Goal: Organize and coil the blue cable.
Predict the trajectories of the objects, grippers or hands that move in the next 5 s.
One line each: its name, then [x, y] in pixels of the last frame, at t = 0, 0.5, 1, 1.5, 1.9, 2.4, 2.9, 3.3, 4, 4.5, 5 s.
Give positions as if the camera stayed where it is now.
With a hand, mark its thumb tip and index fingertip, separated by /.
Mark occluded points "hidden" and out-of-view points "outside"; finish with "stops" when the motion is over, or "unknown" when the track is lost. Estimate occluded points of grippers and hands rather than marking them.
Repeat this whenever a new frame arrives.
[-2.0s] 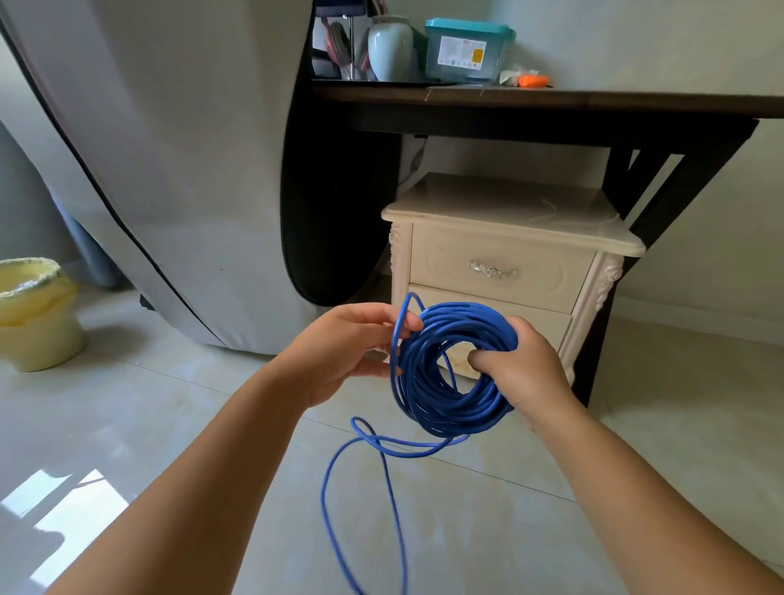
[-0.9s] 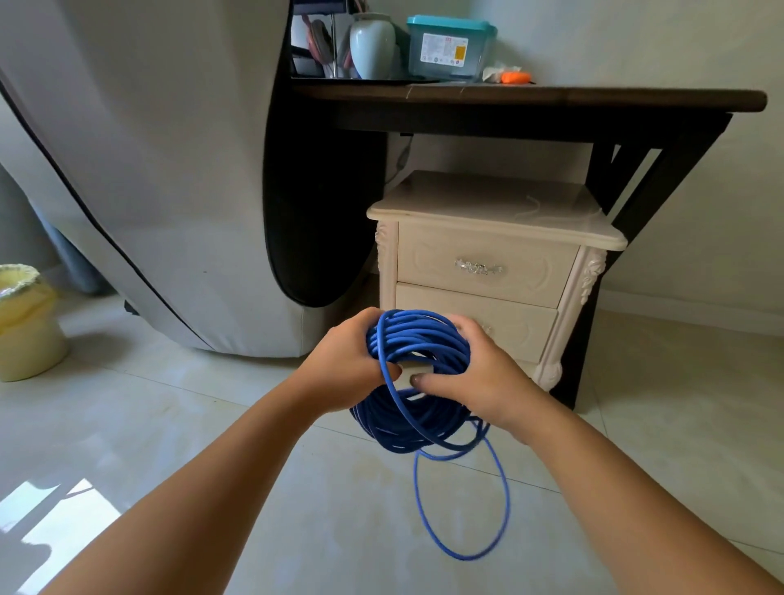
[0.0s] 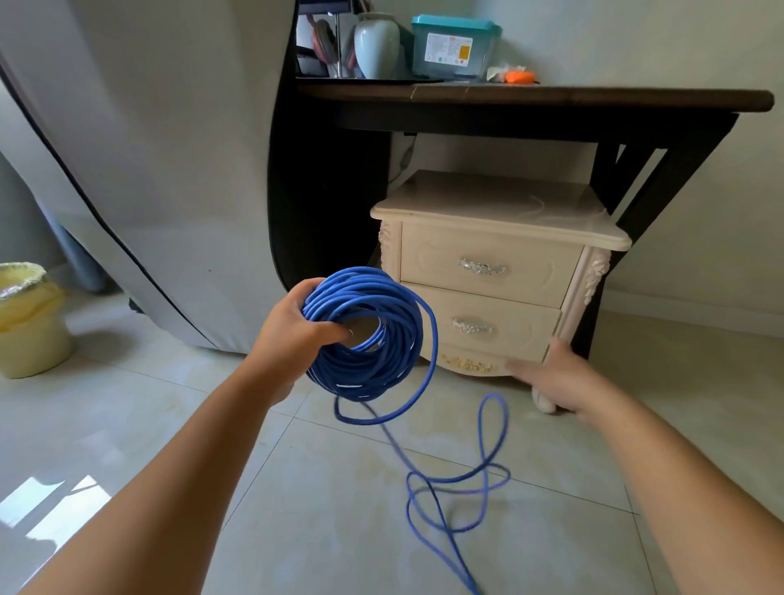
blue cable: [364, 334] [392, 322] [397, 312] [406, 312] [411, 320] [423, 310] [448, 308] [438, 362] [417, 353] [405, 330] [437, 339]
left hand: [351, 338]/[345, 287] [373, 328]/[369, 297] [379, 325]/[378, 317] [390, 328]/[390, 323] [399, 337]/[397, 335] [421, 328]/[419, 327] [439, 325]/[431, 320] [421, 370]/[422, 273] [397, 350]/[391, 296] [391, 337]/[383, 303] [430, 353]/[422, 338]
right hand: [500, 360]/[527, 353] [410, 340]/[469, 285] [409, 326]/[416, 295] [441, 313]/[423, 300] [477, 285]/[467, 260] [473, 278]/[473, 263] [455, 333]/[467, 294] [454, 374]/[429, 295] [422, 374]/[436, 291] [414, 344]/[433, 302] [455, 345]/[458, 328]

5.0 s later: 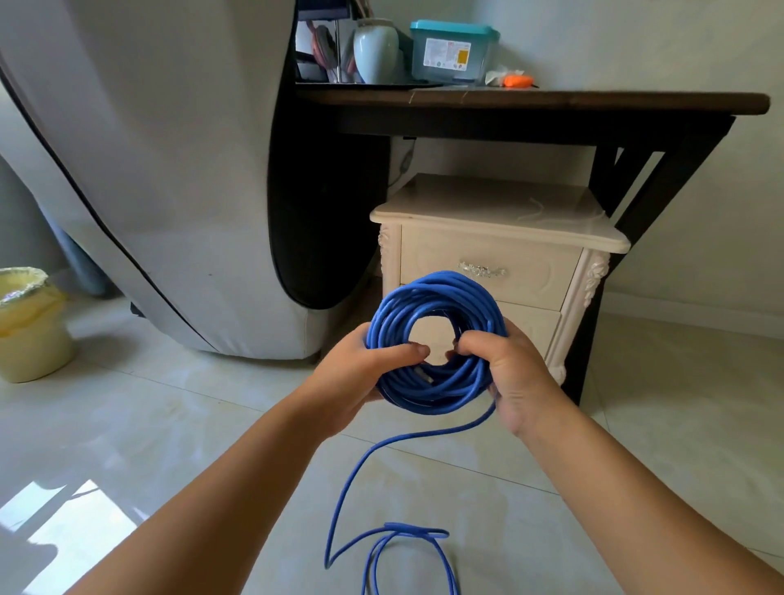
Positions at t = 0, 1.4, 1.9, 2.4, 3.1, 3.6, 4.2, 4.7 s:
blue cable: [436, 342] [404, 329] [394, 316] [394, 298] [448, 339] [438, 377] [426, 354] [444, 357]
left hand: [429, 356]/[421, 341] [379, 333]/[375, 310] [369, 324]/[367, 306] [398, 320]/[400, 309] [427, 378]/[391, 280] [437, 379]/[437, 318] [413, 356]/[405, 330] [437, 361]/[422, 318]
right hand: [454, 349]/[456, 332] [446, 308]/[438, 310] [466, 297]/[437, 294] [398, 311]/[406, 310] [456, 347]/[470, 307] [440, 381]/[437, 315] [429, 351]/[452, 300] [458, 351]/[463, 315]

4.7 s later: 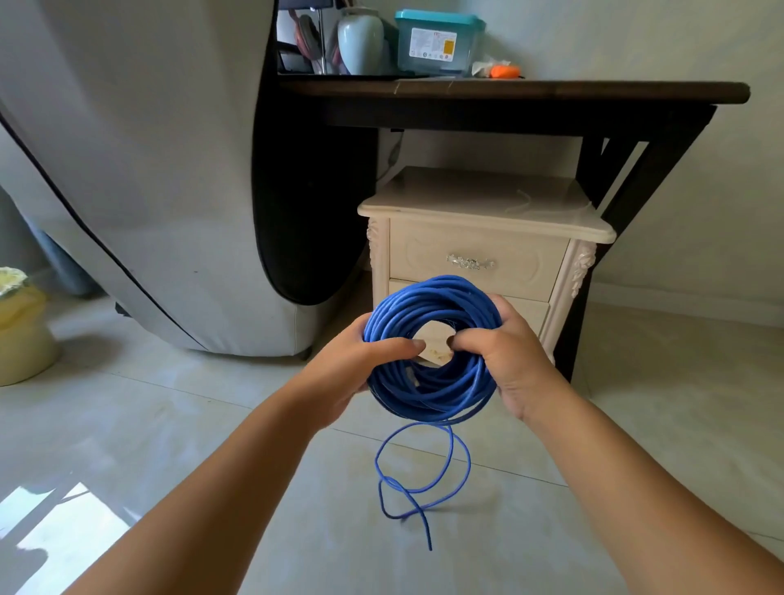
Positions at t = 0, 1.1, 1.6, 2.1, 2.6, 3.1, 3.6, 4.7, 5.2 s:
blue cable: [432, 350] [402, 332] [425, 329] [418, 379] [411, 382] [401, 344] [420, 343] [417, 336] [429, 338]
left hand: [424, 353]/[409, 311] [378, 337]/[377, 308] [417, 344]/[398, 283] [416, 375]/[418, 309] [402, 366]/[404, 327] [385, 342]/[383, 327] [410, 354]/[403, 301] [398, 345]/[387, 317] [413, 348]/[415, 314]
right hand: [446, 343]/[450, 307] [411, 343]/[422, 303] [441, 332]/[451, 293] [422, 368]/[414, 313] [407, 366]/[413, 287] [396, 341]/[429, 294] [434, 344]/[450, 288] [433, 349]/[444, 274] [449, 344]/[442, 301]

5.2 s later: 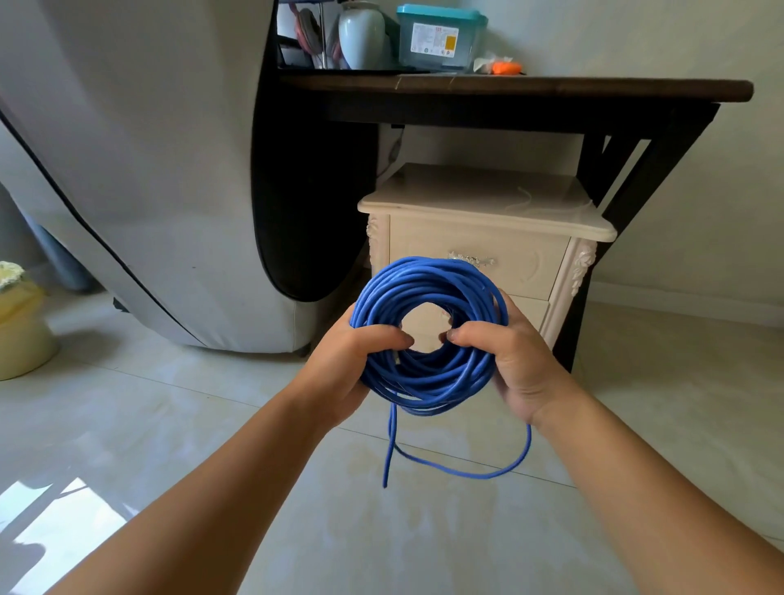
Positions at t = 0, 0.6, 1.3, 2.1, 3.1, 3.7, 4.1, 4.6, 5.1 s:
blue cable: [429, 335] [426, 372] [410, 313] [429, 370] [417, 309] [426, 386] [431, 382] [412, 318] [379, 291]
left hand: [413, 345]/[415, 311] [427, 382]/[432, 291] [387, 325]/[388, 285] [417, 401]/[437, 298] [397, 330]/[400, 300] [414, 407]/[429, 298] [416, 378]/[425, 304] [388, 327]/[386, 296] [356, 308]/[359, 298]
right hand: [449, 341]/[443, 298] [429, 378]/[413, 308] [427, 337]/[424, 291] [432, 380]/[407, 308] [424, 327]/[427, 303] [435, 399]/[406, 324] [423, 380]/[426, 293] [434, 339]/[438, 281] [494, 264]/[440, 276]

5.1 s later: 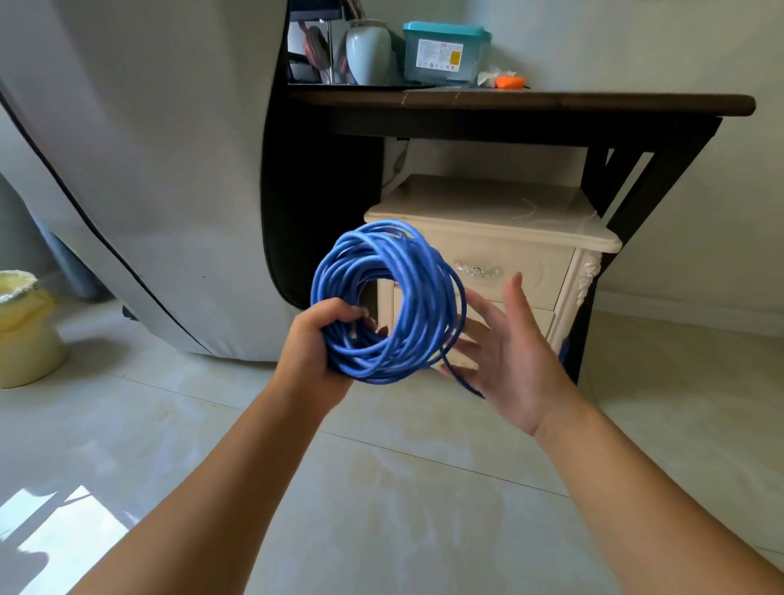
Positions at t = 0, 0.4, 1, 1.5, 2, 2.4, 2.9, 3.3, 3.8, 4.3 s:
blue cable: [387, 303] [407, 350] [405, 369] [331, 295] [405, 362] [405, 370] [408, 349] [424, 338] [436, 345] [438, 380]
left hand: [364, 319]/[367, 309] [379, 358]/[395, 345] [372, 361]/[392, 351] [318, 315]/[312, 309] [386, 359]/[387, 307] [389, 370]/[400, 310] [384, 348]/[380, 288] [404, 349]/[407, 316] [420, 353]/[423, 318] [436, 382]/[452, 292]
right hand: [500, 277]/[446, 288] [491, 272]/[472, 274] [480, 301]/[472, 326] [487, 398]/[484, 403] [412, 392]/[458, 286] [411, 393]/[442, 284] [421, 347]/[418, 307] [442, 339]/[437, 315] [458, 350]/[452, 328] [435, 375]/[428, 336]

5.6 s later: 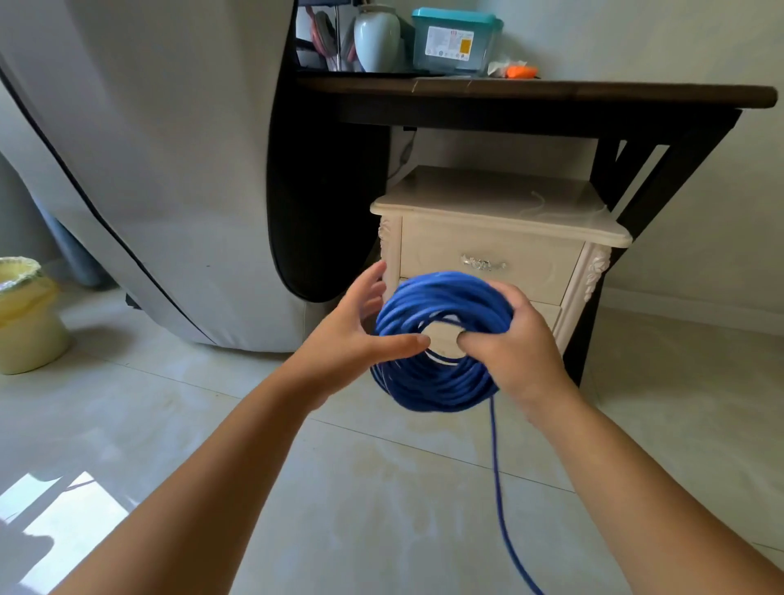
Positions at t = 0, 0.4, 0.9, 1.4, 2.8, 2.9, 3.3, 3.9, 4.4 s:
blue cable: [441, 341] [429, 385] [417, 338] [428, 339] [417, 331] [422, 329] [438, 321] [473, 300] [457, 283]
left hand: [430, 346]/[396, 267] [427, 382]/[442, 295] [396, 338]/[394, 290] [418, 345]/[414, 306] [399, 326]/[394, 314] [408, 321]/[402, 315] [385, 273]/[422, 289] [482, 324]/[467, 291] [454, 281]/[452, 275]
right hand: [456, 335]/[466, 291] [423, 378]/[427, 306] [420, 361]/[442, 305] [437, 350]/[449, 307] [441, 312]/[437, 304] [446, 310]/[442, 302] [461, 302]/[463, 292] [488, 316]/[483, 303] [471, 308]/[481, 305]

